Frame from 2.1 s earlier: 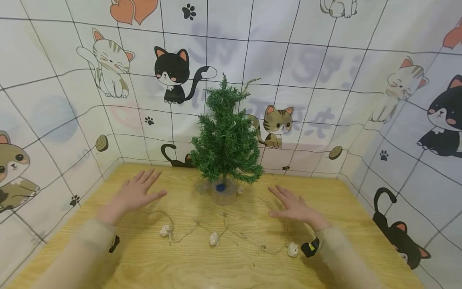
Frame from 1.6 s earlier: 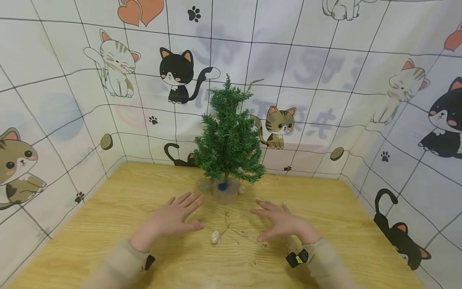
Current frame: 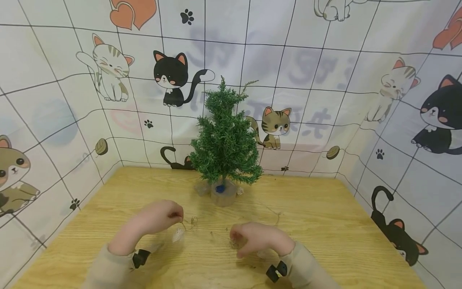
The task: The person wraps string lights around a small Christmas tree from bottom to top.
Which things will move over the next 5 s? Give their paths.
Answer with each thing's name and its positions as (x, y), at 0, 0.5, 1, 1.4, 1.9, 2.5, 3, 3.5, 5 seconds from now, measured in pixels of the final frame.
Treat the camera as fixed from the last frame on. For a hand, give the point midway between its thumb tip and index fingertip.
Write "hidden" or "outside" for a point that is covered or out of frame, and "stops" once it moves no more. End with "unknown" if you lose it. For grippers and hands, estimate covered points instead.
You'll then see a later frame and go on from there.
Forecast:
string lights with white wicker balls: (193, 226) (190, 218) (188, 206) (191, 202) (193, 206) (189, 221) (204, 226) (241, 223) (193, 192)
left hand: (184, 222) (168, 201) (152, 189) (143, 185) (146, 191) (143, 214) (183, 207) (253, 218) (179, 177)
right hand: (236, 248) (244, 253) (262, 233) (268, 229) (272, 224) (263, 222) (257, 224) (245, 228) (242, 219)

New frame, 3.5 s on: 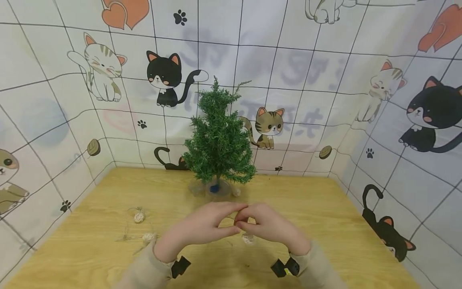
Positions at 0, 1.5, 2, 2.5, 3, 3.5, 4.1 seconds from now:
string lights with white wicker balls: (235, 222) (187, 191) (165, 183) (158, 175) (159, 173) (158, 177) (155, 176)
left hand: (246, 217) (172, 177) (146, 167) (136, 163) (136, 163) (144, 166) (145, 161)
right hand: (238, 226) (236, 218) (233, 194) (218, 160) (191, 155) (183, 184) (171, 193)

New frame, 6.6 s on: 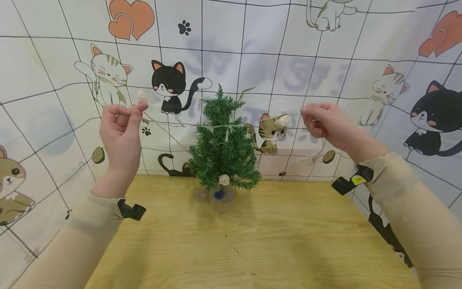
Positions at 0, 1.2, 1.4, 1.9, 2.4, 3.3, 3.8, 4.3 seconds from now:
string lights with white wicker balls: (206, 126) (204, 73) (202, 71) (203, 80) (203, 87) (207, 108) (218, 110) (224, 94)
left hand: (138, 113) (162, 121) (162, 118) (167, 111) (173, 125) (179, 133) (182, 130) (186, 120)
right hand: (307, 117) (325, 35) (313, 40) (296, 58) (292, 71) (297, 84) (303, 88) (311, 63)

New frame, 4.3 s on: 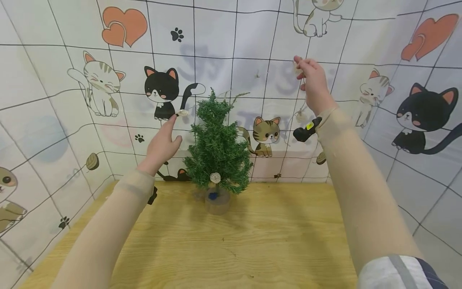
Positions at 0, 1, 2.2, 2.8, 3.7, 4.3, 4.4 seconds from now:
string lights with white wicker balls: (217, 98) (238, 124) (237, 143) (235, 141) (235, 146) (235, 153) (235, 154)
left hand: (180, 124) (195, 130) (198, 164) (188, 150) (193, 156) (183, 164) (182, 160)
right hand: (300, 67) (308, 107) (321, 124) (312, 120) (308, 132) (302, 136) (306, 136)

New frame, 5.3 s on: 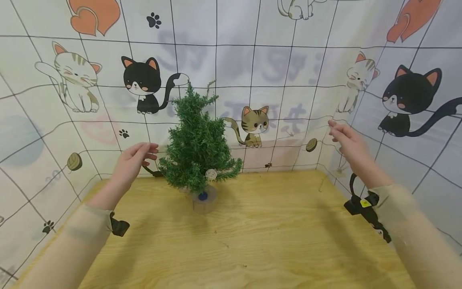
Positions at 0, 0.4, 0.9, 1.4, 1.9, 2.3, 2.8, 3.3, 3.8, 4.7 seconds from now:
string lights with white wicker balls: (242, 147) (248, 151) (264, 152) (241, 188) (230, 209) (220, 218) (216, 216) (214, 194) (219, 199) (207, 211)
left hand: (157, 145) (169, 155) (219, 197) (252, 232) (240, 261) (224, 262) (200, 253) (197, 250) (195, 248) (182, 244)
right hand: (333, 132) (333, 138) (304, 162) (254, 212) (239, 213) (234, 224) (229, 186) (241, 149) (232, 142) (223, 178)

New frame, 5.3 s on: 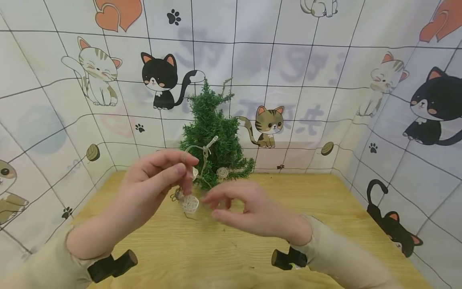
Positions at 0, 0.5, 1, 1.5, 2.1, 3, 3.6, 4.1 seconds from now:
string lights with white wicker balls: (205, 161) (207, 151) (191, 127) (203, 129) (193, 136) (194, 128) (195, 133) (196, 134)
left hand: (193, 167) (199, 132) (160, 63) (157, 65) (160, 86) (179, 79) (184, 81) (186, 82)
right hand: (210, 207) (176, 188) (200, 130) (222, 99) (217, 102) (242, 61) (251, 52) (255, 61)

